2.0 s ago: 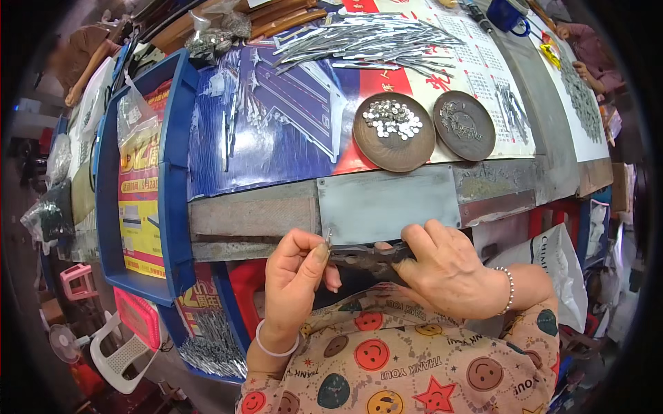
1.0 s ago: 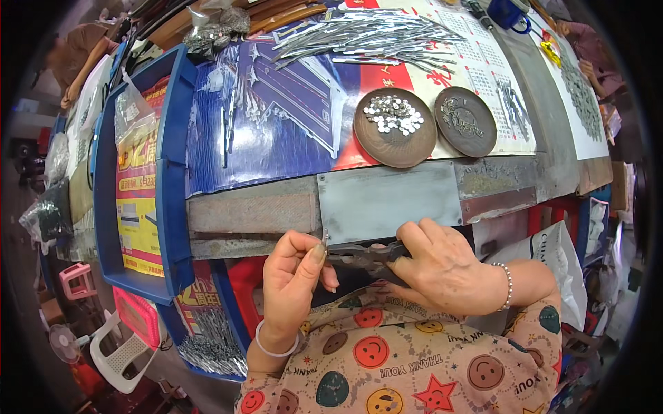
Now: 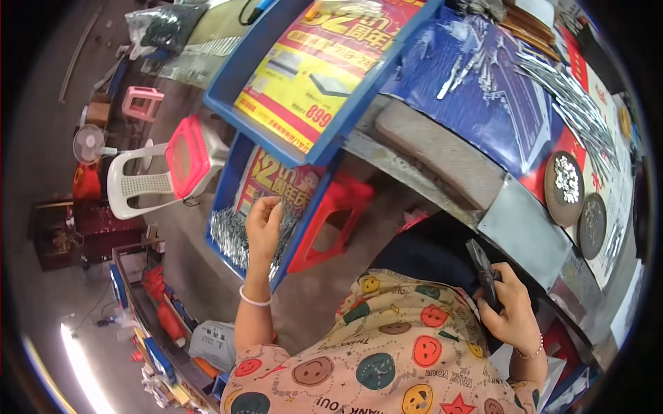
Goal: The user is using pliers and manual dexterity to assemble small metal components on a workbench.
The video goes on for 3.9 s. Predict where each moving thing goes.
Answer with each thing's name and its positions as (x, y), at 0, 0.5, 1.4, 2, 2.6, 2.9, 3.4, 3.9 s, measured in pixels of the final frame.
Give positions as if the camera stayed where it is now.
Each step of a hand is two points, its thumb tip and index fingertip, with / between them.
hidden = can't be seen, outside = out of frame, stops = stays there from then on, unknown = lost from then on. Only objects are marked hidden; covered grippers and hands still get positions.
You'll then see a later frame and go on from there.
black-handled pliers: (484, 273) (468, 274) (496, 271) (556, 277) (512, 254) (498, 263) (497, 268) (492, 270)
thin metal lever with round cap: (448, 82) (448, 82) (459, 83) (488, 193) (473, 185) (477, 215) (481, 229) (475, 216)
left hand: (280, 207)/(280, 204) (290, 223)/(290, 220) (467, 89)/(468, 79) (492, 188)/(494, 181) (473, 185)/(475, 187) (476, 219)/(475, 223) (481, 231)/(480, 236) (475, 221)/(473, 224)
right hand: (485, 304)/(487, 296) (469, 306)/(476, 297) (486, 307)/(496, 298) (533, 272)/(555, 260) (506, 292)/(524, 281) (494, 306)/(510, 293) (495, 309)/(511, 301) (478, 318)/(495, 297)

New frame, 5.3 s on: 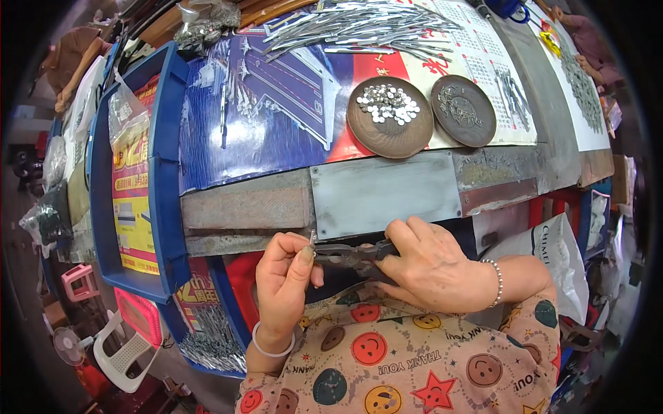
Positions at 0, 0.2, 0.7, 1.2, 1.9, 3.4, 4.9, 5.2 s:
black-handled pliers: (363, 255) (363, 260) (360, 277) (357, 270) (353, 284) (349, 286) (350, 229) (360, 231)
thin metal lever with round cap: (313, 241) (311, 243) (299, 246) (305, 257) (304, 262) hidden hidden hidden
thin metal lever with round cap: (224, 117) (224, 117) (224, 117) (224, 117) (224, 117) (224, 117) (295, 219) (276, 212)
left hand: (305, 251)/(308, 251) (305, 253)/(307, 254) (296, 256)/(297, 255) (298, 267)/(301, 265) (297, 271)/(299, 270) (232, 309)/(228, 305) (297, 223)/(286, 211) (271, 223)/(272, 215)
right hand: (390, 286)/(399, 270) (390, 287)/(402, 272) (390, 325)/(377, 307) (382, 301)/(382, 279) (383, 326)/(382, 312) (373, 309)/(374, 298) (363, 262)/(377, 249) (372, 273)/(388, 254)

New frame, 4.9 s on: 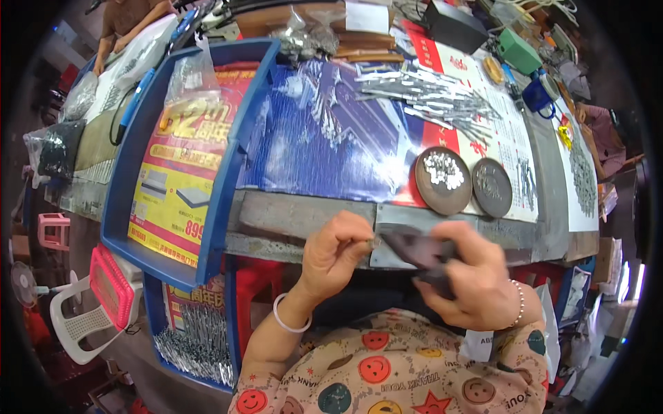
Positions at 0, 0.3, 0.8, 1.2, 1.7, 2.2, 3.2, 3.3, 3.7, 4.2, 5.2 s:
black-handled pliers: (425, 257) (423, 261) (408, 273) (408, 274) (405, 276) (398, 285) (395, 296) (408, 296) (379, 313) (409, 323) (472, 86)
thin metal lever with round cap: (370, 242) (360, 232) (373, 248) (385, 250) (383, 251) (374, 253) (357, 265) (318, 271) (211, 330) hidden hidden
left hand: (373, 246)/(368, 234) (355, 240)/(355, 234) (360, 256)/(363, 259) (368, 257)/(369, 261) (367, 260)/(367, 263) (358, 259)/(359, 264) (347, 273)/(347, 274) (314, 277)/(314, 276) (221, 332)/(220, 333) outside (476, 324)/(522, 285)
right hand: (428, 283)/(444, 273) (425, 295)/(440, 281) (424, 310)/(434, 292) (425, 311)/(434, 291) (428, 302)/(434, 290) (415, 320)/(420, 298) (414, 341)/(401, 325) (420, 336)/(408, 315) (402, 336)/(408, 322) (418, 351)/(412, 337) (475, 115)/(484, 111)

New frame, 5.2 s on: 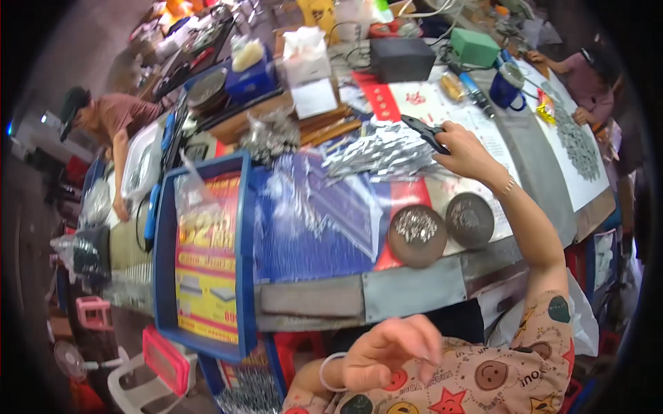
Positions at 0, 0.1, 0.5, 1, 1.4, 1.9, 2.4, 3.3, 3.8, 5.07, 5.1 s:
black-handled pliers: (427, 132) (424, 113) (398, 92) (409, 96) stops
flat metal strip: hidden hidden hidden hidden hidden (398, 179) (373, 221) (421, 269) (424, 265) (433, 261) (434, 261)
tiny wire spring: hidden hidden hidden hidden hidden hidden hidden hidden (470, 222) (443, 259) (442, 259)
left hand: (371, 382)/(423, 355) (380, 340)/(401, 321) (363, 311)/(368, 303) (381, 232)/(382, 230) (395, 188)/(390, 183) (393, 190)/(395, 186) (377, 228)/(375, 216) (417, 278)/(425, 270) (418, 273)/(429, 264) (427, 269)/(434, 272) (427, 269)/(434, 272)
right hand: (438, 158)/(447, 149) (435, 134)/(441, 128) (411, 109)/(409, 98) (458, 165)/(452, 149) (491, 300)/(488, 287) (477, 286)/(474, 273) (483, 243)/(483, 230) (474, 225)/(477, 221) (474, 223)/(473, 220) (451, 256)/(451, 260) (449, 258)/(450, 261)

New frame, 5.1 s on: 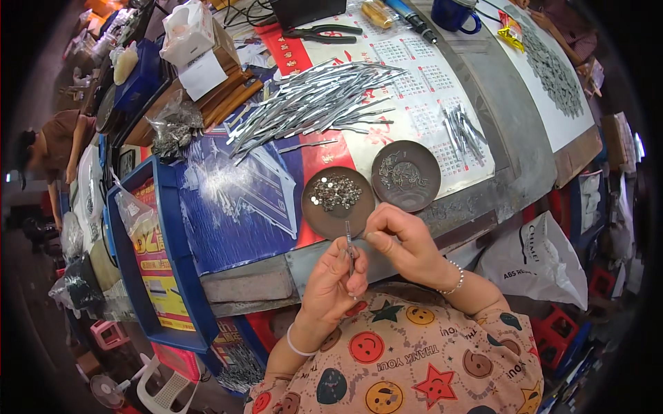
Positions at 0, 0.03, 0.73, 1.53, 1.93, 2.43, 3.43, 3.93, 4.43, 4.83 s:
flat metal strip: (349, 240) (349, 240) (346, 239) (362, 259) (357, 261) (348, 266) (331, 269) (313, 269) (323, 257) (334, 255)
tiny wire spring: (362, 237) (358, 238) (350, 243) (363, 265) (359, 266) (349, 274) hidden hidden hidden hidden
left hand: (341, 251)/(352, 253) (340, 252)/(352, 253) (340, 251)/(348, 252) (354, 266)/(354, 272) (351, 270)/(349, 277) (347, 278)/(349, 283) (326, 280)/(335, 270) (312, 280)/(316, 272) (319, 271)/(321, 262) (331, 270)/(333, 257)
right hand: (371, 234)/(374, 236) (367, 237)/(371, 238) (355, 245)/(363, 244) (366, 268)/(372, 261) (364, 270)/(369, 263) (354, 277)/(361, 269) (356, 219)/(349, 209) (356, 234)/(346, 221) (361, 245)/(360, 242) (355, 272)/(354, 268)

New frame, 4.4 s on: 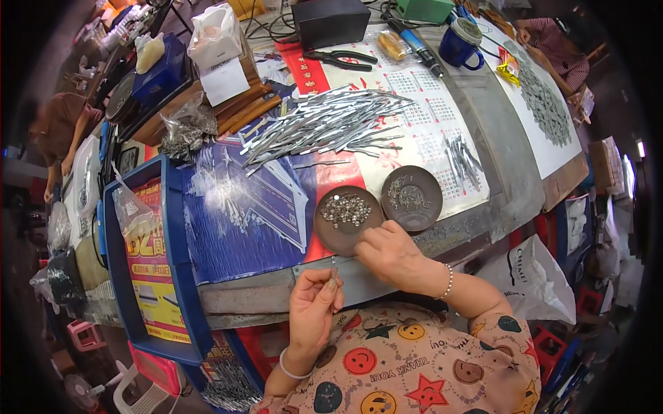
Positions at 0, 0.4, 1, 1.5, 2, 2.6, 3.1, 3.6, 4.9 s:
flat metal strip: (335, 270) (346, 268) (348, 275) (351, 274) (355, 272) (350, 268) (356, 269) (360, 274) (350, 276)
left hand: (331, 283)/(332, 275) (342, 283)/(344, 270) (346, 291)/(345, 277) (352, 288)/(347, 276) (355, 282)/(350, 273) (354, 281)/(347, 270) (356, 284)/(351, 274) (359, 292)/(354, 283) (351, 290)/(345, 279)
right hand: (368, 261)/(368, 258) (365, 285)/(366, 280) (354, 285)/(359, 280) (357, 279)/(357, 270) (359, 276)/(355, 266) (357, 273)/(353, 264) (356, 276)/(361, 268) (358, 279)/(366, 275) (351, 286)/(352, 276)

